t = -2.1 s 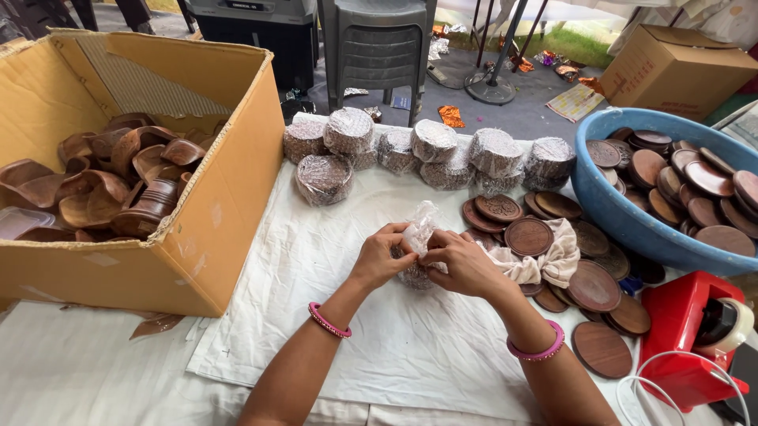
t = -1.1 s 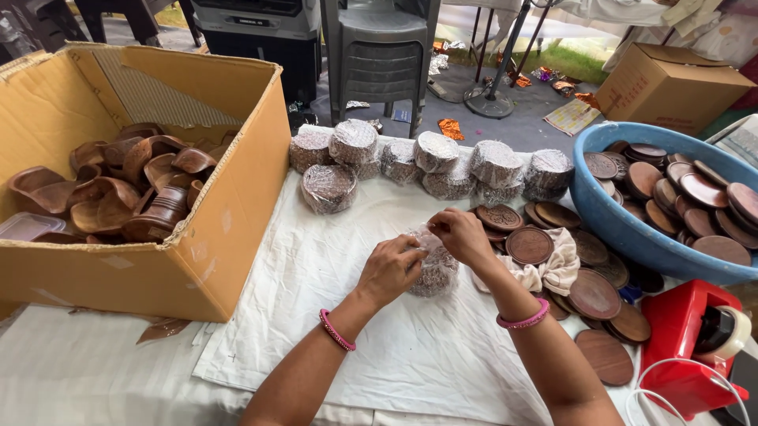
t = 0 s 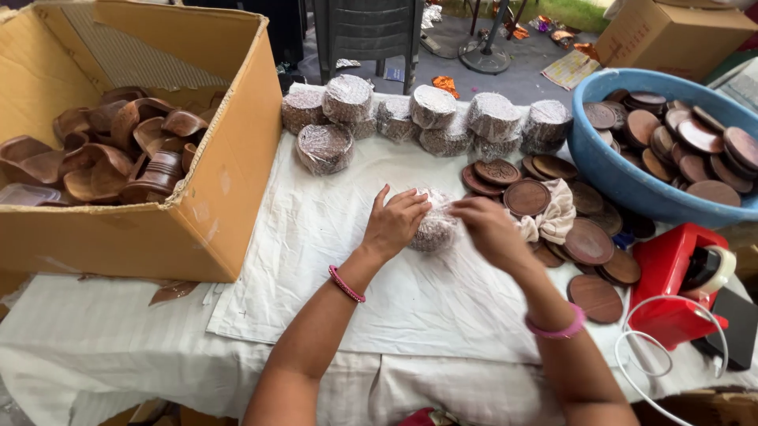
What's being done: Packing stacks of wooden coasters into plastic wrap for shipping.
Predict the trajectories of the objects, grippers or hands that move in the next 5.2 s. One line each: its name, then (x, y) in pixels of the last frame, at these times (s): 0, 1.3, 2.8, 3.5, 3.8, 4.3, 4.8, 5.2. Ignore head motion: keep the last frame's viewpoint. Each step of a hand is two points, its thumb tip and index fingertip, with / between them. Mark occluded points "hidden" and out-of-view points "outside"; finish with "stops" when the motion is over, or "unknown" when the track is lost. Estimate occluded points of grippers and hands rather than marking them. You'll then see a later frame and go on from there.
strip of clear tape: hidden hidden (692, 299) (690, 295) (580, 242) (436, 171) (443, 168) (430, 179)
right hand: (467, 220)/(453, 211) (717, 323)/(723, 314) (693, 318)/(691, 310) (681, 311)/(690, 306) (593, 194)/(585, 184) (430, 181)/(458, 142) (441, 162)/(451, 144) (436, 171)/(430, 172)

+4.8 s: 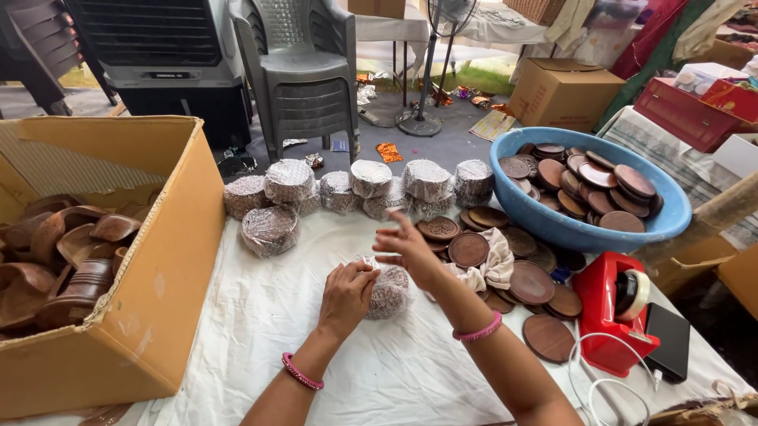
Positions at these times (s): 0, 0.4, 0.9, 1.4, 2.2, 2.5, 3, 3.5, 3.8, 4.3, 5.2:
strip of clear tape: (385, 237) (374, 249) (380, 262) (380, 270) (384, 275) hidden hidden hidden hidden hidden hidden
right hand: (381, 233)/(390, 212) (377, 241)/(373, 242) (381, 248)/(386, 261) (382, 262)/(391, 274) (385, 271)/(398, 285) (384, 274)/(400, 289) (385, 289)/(401, 291) (397, 281)/(400, 277) (419, 304)/(421, 271) (646, 322)/(651, 332) (652, 342)/(648, 337)

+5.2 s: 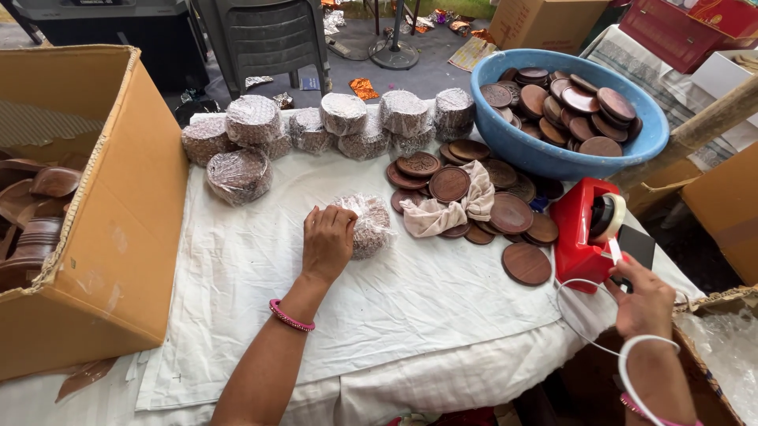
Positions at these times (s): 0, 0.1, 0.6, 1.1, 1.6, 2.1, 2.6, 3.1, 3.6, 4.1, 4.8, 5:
bubble-wrapped stack of wooden coasters: (364, 226) (363, 226) (361, 224) (363, 225) (355, 209) (353, 212) (351, 214) (354, 214) stops
strip of clear tape: (615, 250) (611, 261) (609, 279) (495, 239) (374, 198) (351, 197) (350, 194) (350, 197) hidden hidden hidden hidden
left hand: (353, 222)/(353, 216) (353, 222)/(352, 216) (352, 219)/(352, 215) (351, 226)/(354, 213) (348, 219)/(341, 193) (348, 211)/(326, 183) (345, 215)/(328, 188) (345, 213)/(337, 198) (345, 214)/(336, 187) (347, 214)/(346, 202) stops
right hand: (623, 262)/(619, 257) (616, 269)/(616, 261) (611, 280)/(610, 282) (385, 262)/(410, 176) (375, 229)/(356, 153) (361, 185)/(355, 188) (351, 213)/(351, 184) (351, 182)/(349, 194) (347, 200)/(351, 211) (353, 204)/(362, 216) (349, 193)/(360, 208) (340, 190)/(348, 205)

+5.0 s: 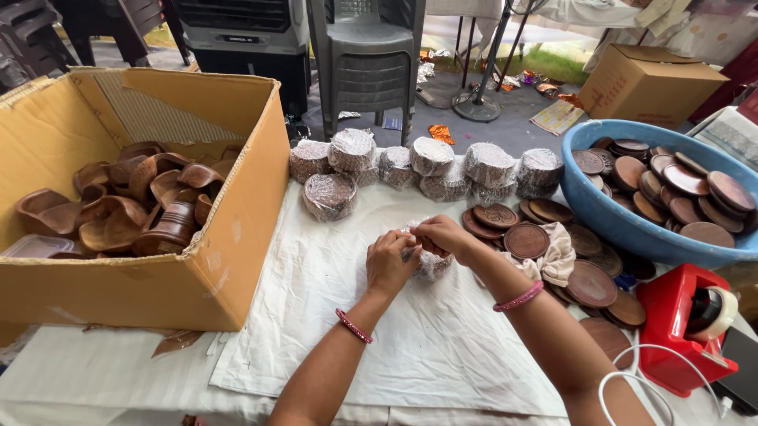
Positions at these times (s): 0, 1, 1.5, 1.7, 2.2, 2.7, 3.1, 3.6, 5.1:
left hand: (418, 248)/(413, 241) (415, 251)/(411, 226) (427, 254)/(413, 231) (424, 254)/(411, 234) (426, 255)/(411, 234) (433, 259)/(415, 235) (429, 255)/(418, 240) stops
right hand: (414, 226)/(419, 242) (415, 242)/(429, 253) (418, 243)/(433, 254) (416, 243)/(431, 253) (424, 248)/(429, 248) (427, 249)/(434, 250) (426, 248)/(434, 252) (431, 251)/(440, 260) (752, 350)/(754, 348)

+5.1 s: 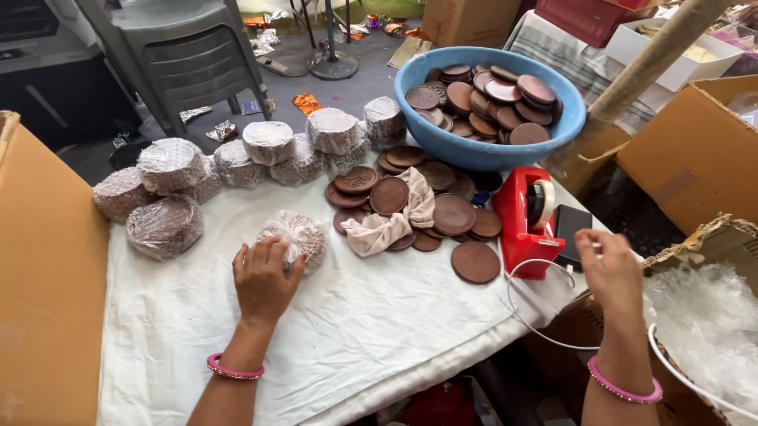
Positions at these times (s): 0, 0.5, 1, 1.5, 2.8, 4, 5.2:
strip of clear tape: hidden (553, 236) (555, 234) hidden (323, 213) (318, 218) (311, 222)
left hand: (300, 256)/(285, 246) (324, 251)/(265, 213) (329, 253)/(270, 215) (327, 244)/(258, 204) (320, 238)/(284, 209) (326, 245)/(303, 220) (327, 243)/(312, 231)
right hand: (583, 232)/(585, 229) (561, 238)/(553, 242) (563, 245)/(558, 246) (566, 256)/(570, 256) (323, 211)/(334, 180) (325, 203)/(316, 204) (308, 218)/(310, 220)

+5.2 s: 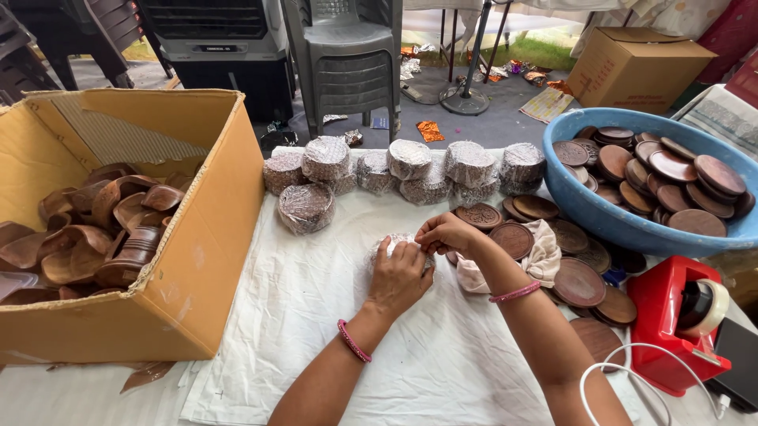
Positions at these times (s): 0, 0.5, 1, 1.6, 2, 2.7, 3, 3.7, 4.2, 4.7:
bubble-wrapped stack of wooden coasters: (397, 258) (395, 260) (394, 261) (397, 262) (397, 262) (409, 268) (406, 264) (409, 259) (397, 254) (414, 274)
left hand: (432, 268)/(421, 252) (428, 269)/(419, 253) (424, 270)/(416, 250) (430, 263)/(419, 259) (429, 264)/(423, 250) (406, 263)/(408, 221) (428, 270)/(414, 245) (421, 290)/(417, 241) (366, 228)/(383, 223) (405, 245)/(414, 250)
right hand: (417, 238)/(418, 240) (415, 245)/(419, 232) (415, 243)/(419, 232) (420, 251)/(432, 242) (424, 249)/(437, 257) (424, 250)/(436, 260) (443, 243)/(449, 253) (454, 238)/(437, 234) (432, 264)/(439, 226) (420, 268)/(424, 238)

